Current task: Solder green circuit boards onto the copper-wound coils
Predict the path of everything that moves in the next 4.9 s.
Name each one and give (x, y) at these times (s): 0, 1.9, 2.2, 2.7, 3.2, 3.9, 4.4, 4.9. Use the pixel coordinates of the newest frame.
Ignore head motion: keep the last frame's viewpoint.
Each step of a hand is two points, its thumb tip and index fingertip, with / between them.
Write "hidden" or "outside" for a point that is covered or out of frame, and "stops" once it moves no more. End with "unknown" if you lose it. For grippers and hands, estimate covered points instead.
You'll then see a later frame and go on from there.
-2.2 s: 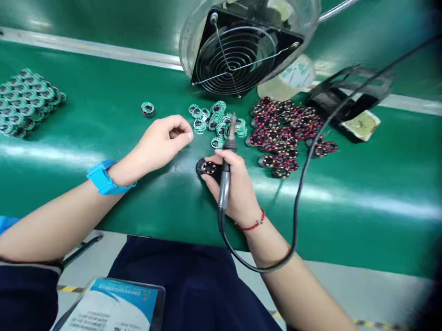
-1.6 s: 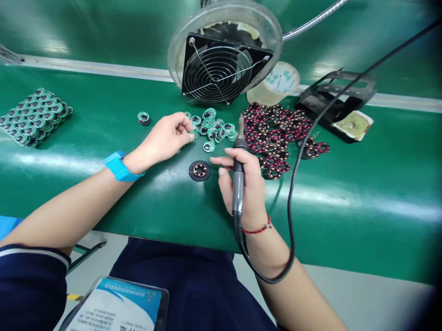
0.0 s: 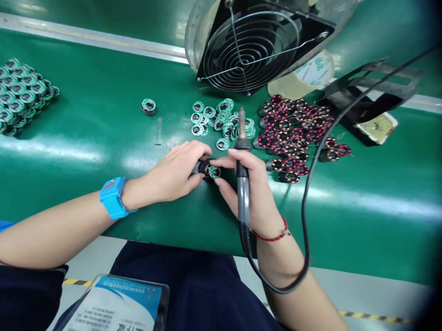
soldering iron: (243, 179) (294, 225) (286, 222) (282, 221) (402, 179) (239, 179) (243, 180) (248, 183)
copper-wound coil: (204, 168) (214, 173) stops
left hand: (200, 172)/(210, 161) (203, 165)/(206, 171) (203, 166)/(205, 170) (203, 166)/(205, 170) (202, 166)/(204, 172) (202, 167)/(203, 173) (207, 172)/(210, 175) (198, 172)/(210, 176)
right hand: (216, 181)/(227, 151) (259, 208)/(271, 190) (264, 206)/(262, 192) (264, 208)/(261, 187) (338, 144)/(349, 119) (217, 179)/(213, 155) (220, 182)/(222, 154) (224, 183)/(226, 156)

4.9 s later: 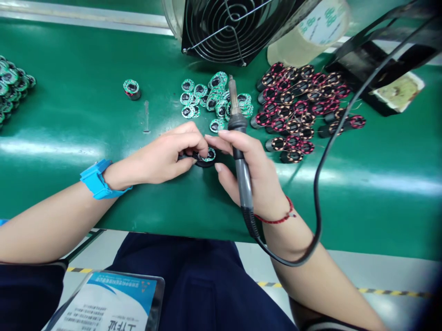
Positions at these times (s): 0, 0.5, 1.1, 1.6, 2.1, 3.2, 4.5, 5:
soldering iron: (241, 163) (245, 169) (242, 172) (265, 174) (297, 176) (226, 166) (232, 175) (235, 175)
left hand: (190, 157)/(203, 160) (201, 156)/(202, 161) (190, 151)/(195, 158) stops

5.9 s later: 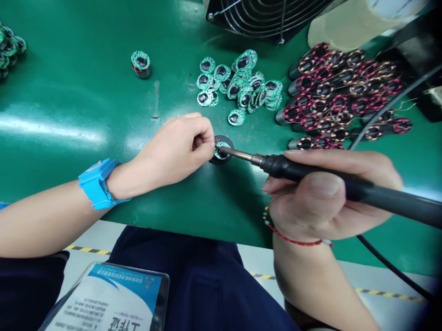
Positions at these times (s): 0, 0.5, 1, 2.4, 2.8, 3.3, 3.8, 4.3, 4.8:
soldering iron: (345, 187) (356, 181) (257, 160) (291, 173) (289, 187) (251, 171) (396, 170) (309, 151) (303, 140)
copper-wound coil: (221, 154) (221, 154) (217, 149) (211, 141) (227, 154) (221, 158) (137, 77) (131, 68) (131, 68)
round green circuit board: (222, 150) (222, 150) (225, 148) (246, 150) (238, 160) (223, 154) (131, 70) (127, 60) (127, 60)
copper-wound coil: (300, 144) (300, 144) (300, 144) (300, 144) (300, 144) (300, 144) (300, 144) (294, 142) (273, 141)
left hand: (203, 144)/(205, 153) (203, 145)/(205, 153) (206, 147)/(213, 146) (224, 156)/(223, 143) (237, 147)/(251, 142) (228, 156)/(234, 148) (132, 75)/(117, 56) (182, 111)/(186, 103) (191, 121)/(195, 120)
right hand: (312, 170)/(286, 148) (326, 176)/(361, 135) (221, 159)/(233, 124) (236, 164)/(263, 131) (232, 171)/(258, 146) (220, 161)/(227, 132) (308, 151)/(414, 106) (288, 148)/(289, 124) (258, 141)/(293, 112)

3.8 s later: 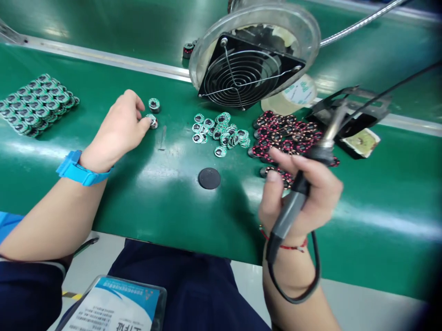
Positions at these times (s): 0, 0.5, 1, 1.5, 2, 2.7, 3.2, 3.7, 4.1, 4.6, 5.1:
soldering iron: (301, 188) (273, 178) (267, 170) (237, 187) (238, 190) (231, 193) (247, 196) (237, 189) (239, 190) (238, 195) (229, 187)
copper-wound coil: (267, 172) (262, 172) (247, 170) (215, 180) (215, 182) (213, 185) (205, 178) (217, 181) (217, 182) (212, 183) (211, 178)
left hand: (150, 121)/(143, 111) (184, 147)/(186, 142) (190, 154)/(192, 153) (220, 193)/(210, 181) (209, 175)/(205, 184) (212, 180)/(205, 183) (208, 159)/(200, 164) (212, 165)/(207, 171) (215, 180)/(202, 186) (210, 170)/(199, 179) (191, 145)/(190, 147)
right hand: (264, 178)/(293, 157) (259, 175)/(257, 158) (238, 169)/(258, 151) (213, 190)/(221, 166) (212, 190)/(219, 168) (206, 190)/(206, 173) (213, 190)/(226, 172) (208, 188)/(223, 166) (210, 193)/(224, 167) (210, 194)/(217, 171) (208, 184)/(210, 167)

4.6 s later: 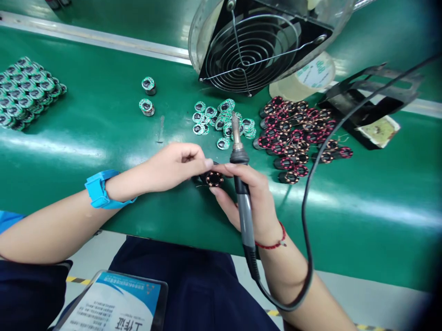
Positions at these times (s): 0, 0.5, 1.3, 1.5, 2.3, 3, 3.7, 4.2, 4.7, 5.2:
soldering iron: (242, 191) (232, 182) (248, 184) (248, 183) (259, 185) (253, 185) (281, 179) (273, 173) (278, 184) (244, 186)
round green circuit board: (198, 129) (198, 129) (192, 138) (193, 138) (215, 170) (220, 170) (241, 167) (239, 174) (229, 170) (218, 170)
left hand: (211, 164)/(199, 174) (190, 136)/(190, 139) (192, 142)/(198, 137) (192, 143)/(193, 136) (228, 174)/(214, 173) (217, 169)/(212, 173) (211, 176)/(216, 171) (212, 179)/(211, 169) (220, 179)/(218, 176) (214, 164)/(208, 175)
right hand: (211, 189)/(219, 165) (209, 179)/(211, 161) (222, 180)/(227, 156) (222, 180)/(226, 158) (219, 179)/(244, 155) (216, 180)/(241, 152) (237, 175)/(267, 148) (241, 173)/(250, 149) (236, 170)/(257, 147) (216, 180)/(218, 154)

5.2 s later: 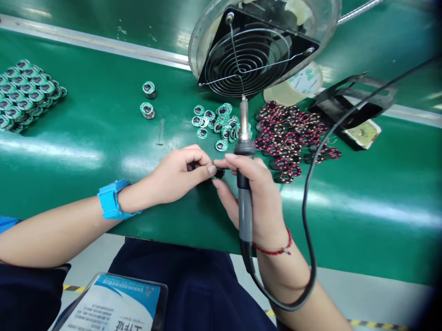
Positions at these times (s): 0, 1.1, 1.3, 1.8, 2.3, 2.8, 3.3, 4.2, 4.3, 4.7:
soldering iron: (244, 186) (258, 177) (258, 177) (237, 181) (233, 179) (239, 180) (237, 180) (262, 204) (270, 207) (283, 213)
copper-wound coil: (216, 173) (211, 174) (216, 173) (205, 174) (205, 177) (213, 176) (209, 178) (213, 176) stops
round green circuit board: (219, 171) (225, 170) (225, 169) (210, 174) (214, 173) (215, 173) (212, 175) (214, 172) stops
left hand: (215, 166)/(209, 176) (200, 172)/(209, 172) (209, 176)/(209, 184) (199, 167)/(208, 170) (202, 168)/(204, 172) (208, 169)/(211, 173) (207, 169)/(211, 172) (204, 167)/(206, 172) stops
right hand: (216, 181)/(220, 156) (224, 180)/(245, 149) (225, 177)/(245, 148) (212, 183)/(221, 155) (212, 179)/(215, 154) (213, 178)/(224, 153) (218, 174)/(224, 154) (234, 183)/(242, 159) (238, 186)/(254, 165) (269, 201)/(259, 183)

